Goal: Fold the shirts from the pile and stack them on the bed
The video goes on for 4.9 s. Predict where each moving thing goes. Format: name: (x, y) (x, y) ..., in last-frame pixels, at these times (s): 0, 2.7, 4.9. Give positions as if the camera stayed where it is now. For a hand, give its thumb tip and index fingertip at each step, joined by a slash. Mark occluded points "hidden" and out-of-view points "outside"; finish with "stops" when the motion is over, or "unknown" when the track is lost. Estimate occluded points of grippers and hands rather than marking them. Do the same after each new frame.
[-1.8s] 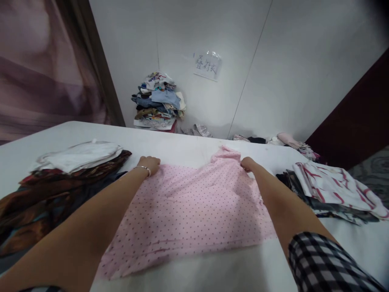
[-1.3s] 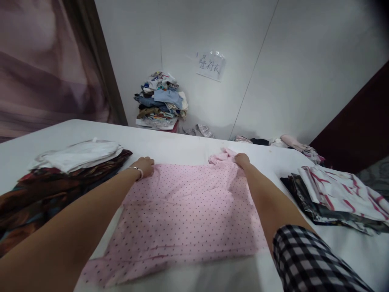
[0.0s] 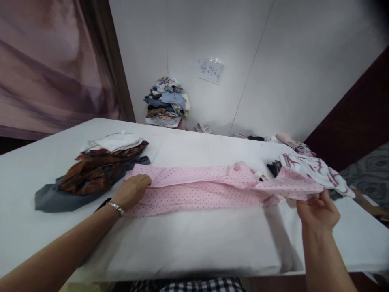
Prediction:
pink polka-dot shirt: (204, 189) (198, 189) (192, 188)
right hand: (320, 191)/(319, 187) (248, 169)/(249, 171) (258, 173)/(261, 175)

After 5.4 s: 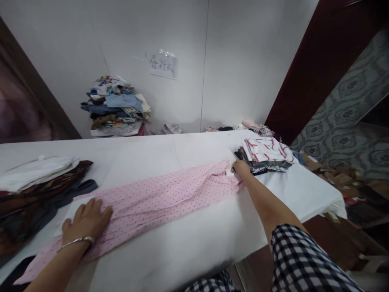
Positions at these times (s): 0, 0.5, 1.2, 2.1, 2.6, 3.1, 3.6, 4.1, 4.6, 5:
pink polka-dot shirt: (161, 201) (159, 199) (164, 198) (173, 198) (180, 194) (202, 188) (201, 187) (171, 197) (166, 200) (169, 199)
left hand: (108, 206)/(103, 202) (110, 206)/(103, 200) (110, 208)/(106, 200) (91, 217)/(68, 217) unknown
right hand: (234, 163)/(235, 163) (193, 184)/(195, 174) (211, 179)/(207, 174) (178, 197)/(179, 186) (180, 196)/(179, 188) (181, 194)/(179, 187) (183, 192)/(178, 187) (182, 195)/(179, 189) (176, 198)/(176, 187) (118, 213)/(127, 190)

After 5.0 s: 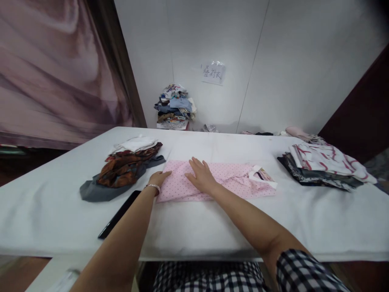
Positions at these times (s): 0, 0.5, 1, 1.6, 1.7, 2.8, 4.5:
pink polka-dot shirt: (214, 180) (212, 180) (226, 179) (227, 176) (228, 177) (229, 182) (221, 192)
left hand: (170, 171)/(165, 171) (172, 172)/(170, 174) (194, 156)/(190, 154) (213, 179)/(208, 171) (215, 181)/(209, 173) (229, 165)/(225, 156) (205, 189)/(201, 181)
right hand: (186, 175)/(188, 163) (184, 184)/(189, 173) (214, 165)/(209, 163) (229, 175)/(229, 165) (230, 175)/(231, 164) (253, 196)/(251, 198) unknown

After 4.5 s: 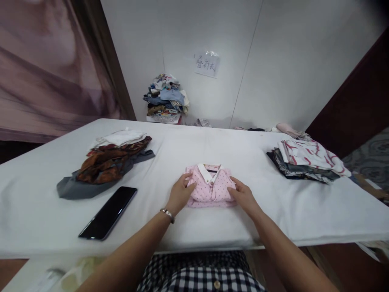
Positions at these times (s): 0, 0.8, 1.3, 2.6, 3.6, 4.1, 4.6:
pink polka-dot shirt: (210, 187) (209, 185) (207, 186) (285, 141) (309, 146) (310, 148) (311, 150)
left hand: (194, 184)/(191, 177) (205, 187)/(204, 176) (209, 207)/(211, 188) unknown

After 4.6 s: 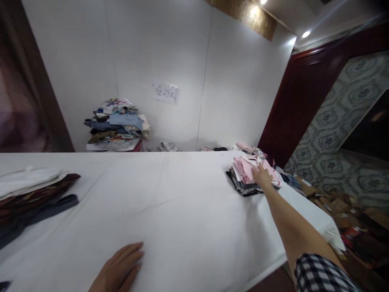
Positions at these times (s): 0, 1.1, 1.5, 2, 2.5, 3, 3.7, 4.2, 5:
pink polka-dot shirt: (254, 170) hidden hidden hidden (234, 183) stops
white checkered satin shirt: (29, 181) (29, 181) (39, 188) (23, 174) (135, 216) (144, 214) (152, 211) (145, 227) (119, 233)
left hand: (133, 266)/(146, 253) (54, 245)/(66, 235) outside outside/(13, 151) (134, 229)/(142, 216) (116, 238)/(119, 234) (80, 250)/(85, 248) (149, 241)/(152, 222) (33, 246)/(40, 244)
right hand: (252, 169)/(256, 163) (148, 232)/(146, 223) (148, 232)/(146, 223) (148, 230)/(146, 224) (167, 204)/(166, 198) (183, 190)/(185, 190) (199, 183)/(201, 186) (195, 184)/(196, 185) (187, 187)/(188, 182)

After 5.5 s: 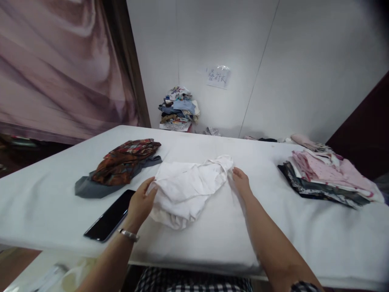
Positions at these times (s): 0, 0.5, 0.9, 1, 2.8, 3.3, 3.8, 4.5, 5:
white checkered satin shirt: (185, 188) (186, 190) (188, 189) (190, 187) (209, 146) (213, 167) (215, 181) (216, 193) (215, 189)
left hand: (157, 186)/(156, 180) (170, 193)/(172, 196) (207, 211)/(209, 217) (211, 203)/(213, 208) (170, 82)/(169, 92) unknown
right hand: (231, 174)/(233, 169) (231, 168)/(234, 161) (239, 186)/(240, 181) (235, 195)/(246, 187) (302, 135)/(295, 126) unknown

